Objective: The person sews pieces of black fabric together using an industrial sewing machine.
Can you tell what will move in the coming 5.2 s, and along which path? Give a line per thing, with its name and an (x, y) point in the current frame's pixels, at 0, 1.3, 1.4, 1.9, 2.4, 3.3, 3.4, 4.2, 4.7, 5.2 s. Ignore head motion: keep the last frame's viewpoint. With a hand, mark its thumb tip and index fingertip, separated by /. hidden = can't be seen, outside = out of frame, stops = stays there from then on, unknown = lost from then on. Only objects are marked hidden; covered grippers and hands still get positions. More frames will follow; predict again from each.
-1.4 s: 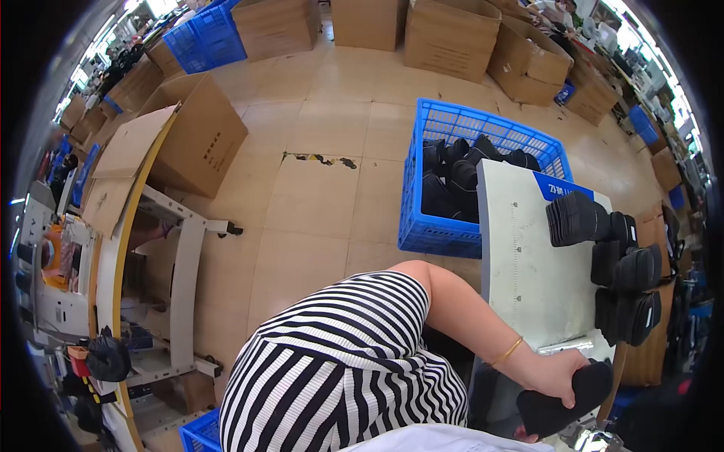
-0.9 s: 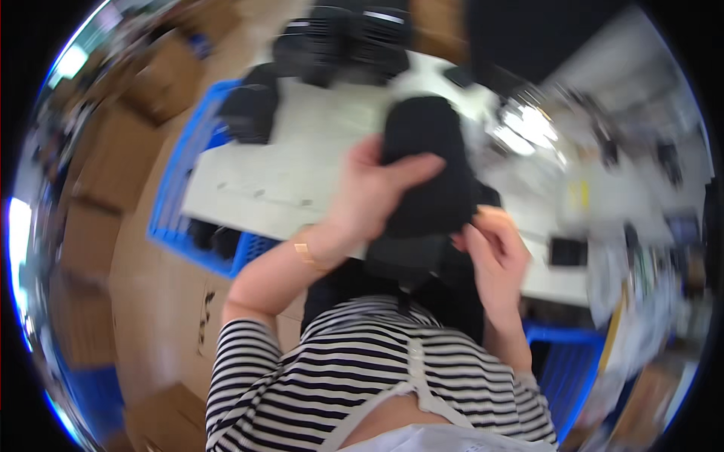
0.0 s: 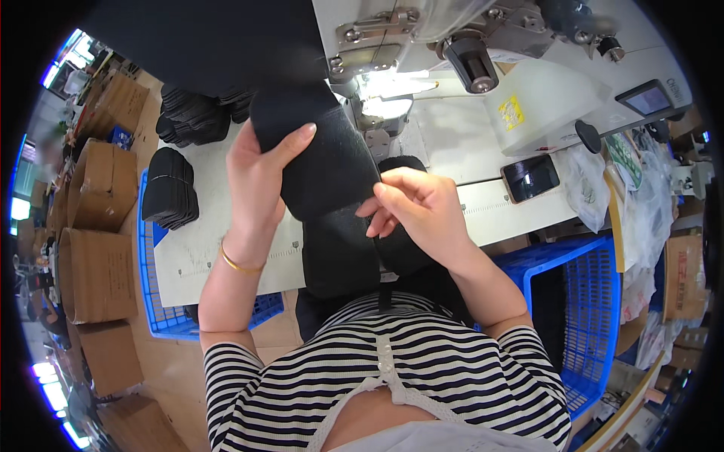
black layered fabric piece: (316, 153) (348, 125) (344, 118) (336, 119) (329, 104) (317, 94) (316, 93) (328, 114) (334, 140) (329, 146)
left hand: (310, 127)/(297, 106) (340, 162)/(345, 136) (339, 158)/(349, 137) (337, 170)/(352, 140) (338, 159)/(353, 125) (342, 141)/(351, 114) (341, 137)/(350, 112) (327, 144)/(354, 116) (335, 185)/(351, 157) (349, 191)/(368, 181)
right hand: (378, 190)/(366, 191) (362, 171)/(347, 144) (361, 177)/(345, 142) (350, 188)/(336, 143) (348, 179)/(334, 129) (336, 171)/(337, 112) (338, 173)/(337, 112) (352, 172)/(341, 125) (373, 180)/(364, 193) (374, 187)/(369, 197)

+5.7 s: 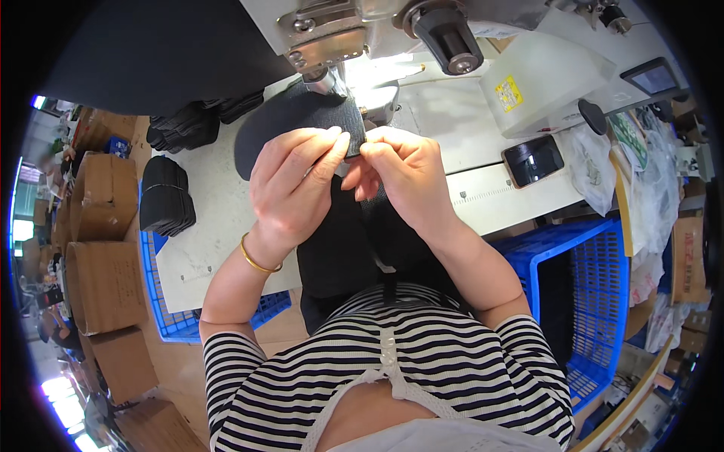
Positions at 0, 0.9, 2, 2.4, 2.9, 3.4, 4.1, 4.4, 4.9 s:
black layered fabric piece: (299, 120) (270, 110) (301, 114) (308, 123) (294, 104) (317, 136) hidden hidden hidden
smooth black fabric piece: (337, 240) (337, 240) (337, 240) (337, 240) (337, 240) (337, 240) (343, 231) (332, 206) (309, 185)
black mesh fabric piece: (396, 226) (396, 226) (396, 226) (396, 226) (396, 226) (396, 226) (401, 196) (375, 160) (354, 163)
left hand: (326, 167)/(339, 138) (329, 134)/(333, 107) (301, 165)/(332, 128) (325, 190)/(348, 144) (324, 148)/(340, 119) (264, 92)/(273, 84) (328, 214)/(307, 172) (321, 183)/(315, 152) (286, 165)/(277, 142)
right hand: (367, 147)/(355, 170) (355, 143)/(341, 151) (336, 151)/(328, 164) (355, 155)/(342, 156) (350, 132)/(336, 142) (398, 207)/(424, 157) (411, 197)/(426, 174) (401, 178)/(393, 162) (386, 213)/(385, 202)

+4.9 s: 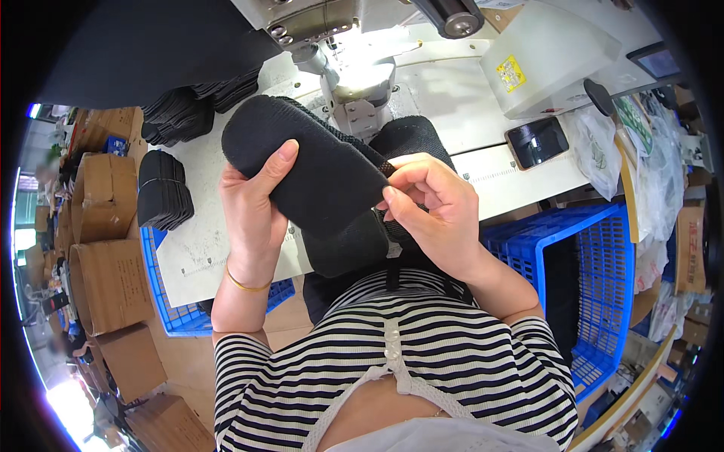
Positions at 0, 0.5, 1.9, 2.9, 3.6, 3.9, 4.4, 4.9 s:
smooth black fabric piece: (303, 167) (291, 148) (326, 66) (291, 55) (298, 85) (284, 94) (298, 122) (299, 115)
black mesh fabric piece: (351, 142) hidden hidden hidden (306, 137) (329, 133) hidden hidden
left hand: (280, 149)/(271, 125) (289, 129)/(275, 107) (326, 134)/(324, 107) (314, 120)/(325, 89) (298, 128)/(319, 94) (314, 137)/(334, 99) (323, 183)/(340, 157) (333, 181)/(347, 147)
right hand: (387, 195)/(386, 184) (386, 179)/(375, 153) (354, 144)/(332, 116) (320, 149)/(315, 92) (320, 147)/(315, 95) (332, 147)/(324, 97) (359, 164)/(346, 173) (365, 159)/(358, 167)

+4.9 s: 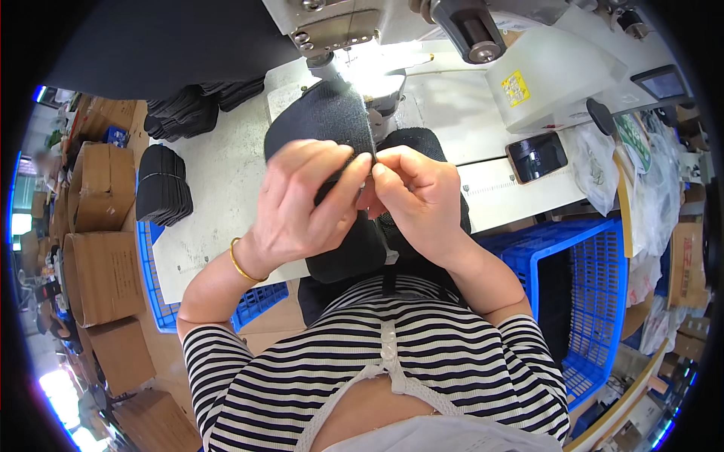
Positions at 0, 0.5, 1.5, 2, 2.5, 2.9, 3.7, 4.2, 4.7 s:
smooth black fabric piece: (320, 128) (294, 102) (285, 98) (305, 101) (309, 110) (296, 91) (255, 86) hidden hidden
smooth black fabric piece: (348, 246) (348, 246) (348, 246) (348, 246) (348, 246) (348, 246) (348, 246) (363, 218) (326, 171)
black mesh fabric piece: (419, 164) (419, 164) (419, 164) (419, 164) (419, 164) (419, 164) (419, 164) (415, 183) (343, 126)
left hand: (338, 188)/(354, 156) (325, 147)/(340, 121) (328, 116)/(339, 90) (296, 142)/(325, 107) (329, 172)/(355, 130) (339, 136)/(350, 106) (287, 47)/(296, 45) (335, 209)/(315, 166) (290, 151)/(279, 124)
right hand: (370, 169)/(362, 176) (367, 123)/(356, 140) (353, 146)/(340, 159) (329, 141)/(325, 154) (356, 144)/(346, 148) (363, 125)/(354, 139) (402, 194)/(442, 151) (429, 182)/(445, 157) (384, 197)/(387, 184)

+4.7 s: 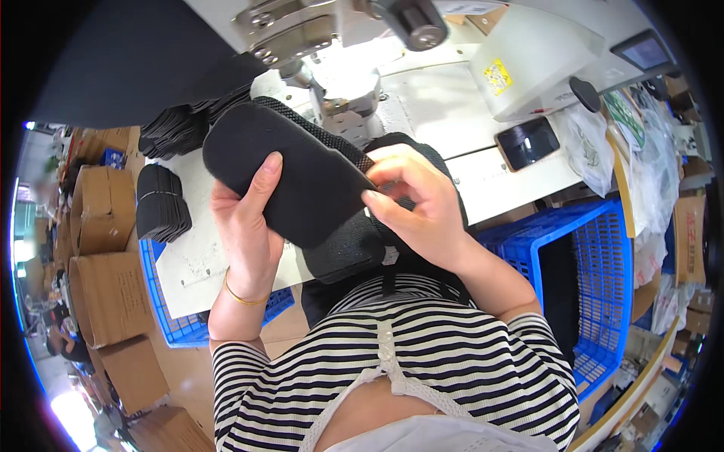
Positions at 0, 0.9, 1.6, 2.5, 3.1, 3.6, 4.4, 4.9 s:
smooth black fabric piece: (288, 174) (283, 123) (289, 117) (262, 90) (288, 112) (272, 131) (289, 140) (260, 115)
left hand: (270, 159)/(258, 134) (281, 79)/(266, 67) (297, 155)/(312, 124) (299, 127)/(307, 96) (287, 118)/(299, 90) (306, 157)/(322, 125) (325, 188)/(333, 169) (307, 148)/(314, 121)
right hand: (367, 196)/(368, 182) (350, 135)/(339, 144) (336, 144)/(332, 150) (325, 142)/(314, 145) (323, 156)/(316, 160) (331, 154)/(318, 155) (348, 170)/(346, 184) (338, 127)/(328, 142)

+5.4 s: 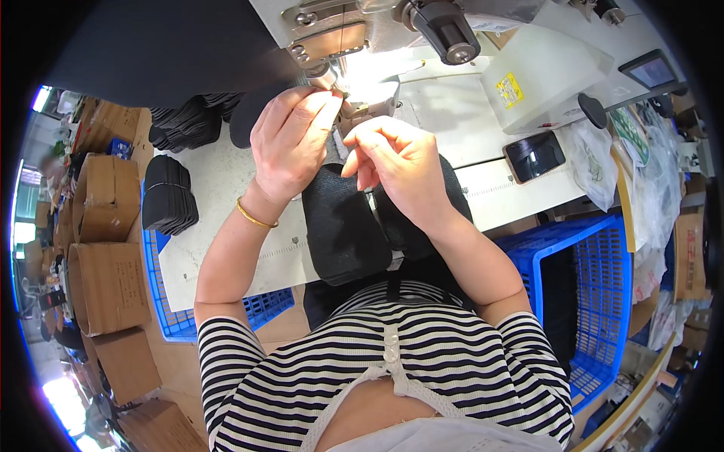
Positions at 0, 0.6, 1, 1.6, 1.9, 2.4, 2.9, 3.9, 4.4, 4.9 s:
smooth black fabric piece: (271, 104) (287, 91) (314, 131) (312, 125) (300, 104) (318, 128) hidden hidden hidden hidden
smooth black fabric piece: (345, 226) (345, 226) (345, 226) (345, 226) (345, 226) (345, 226) (345, 226) (361, 217) (310, 195) (314, 175)
black mesh fabric piece: (424, 206) (424, 206) (424, 206) (424, 206) (424, 206) (424, 206) (424, 206) (423, 191) (352, 187) (338, 146)
left hand: (322, 118)/(333, 96) (309, 121)/(325, 94) (291, 146)/(313, 113) (331, 181)/(352, 146) (325, 141)/(345, 118) (295, 133)/(283, 103) (291, 101)/(283, 83) (342, 199)/(335, 181) (313, 172)/(311, 151) (298, 156)/(292, 135)
right hand: (359, 135)/(348, 146) (354, 146)/(344, 156) (337, 146)/(334, 148) (356, 153)/(349, 156) (359, 137)/(346, 138) (389, 161)/(396, 136) (415, 196)/(443, 153) (421, 192)/(435, 171) (383, 195)/(380, 182) (389, 200)/(393, 194)

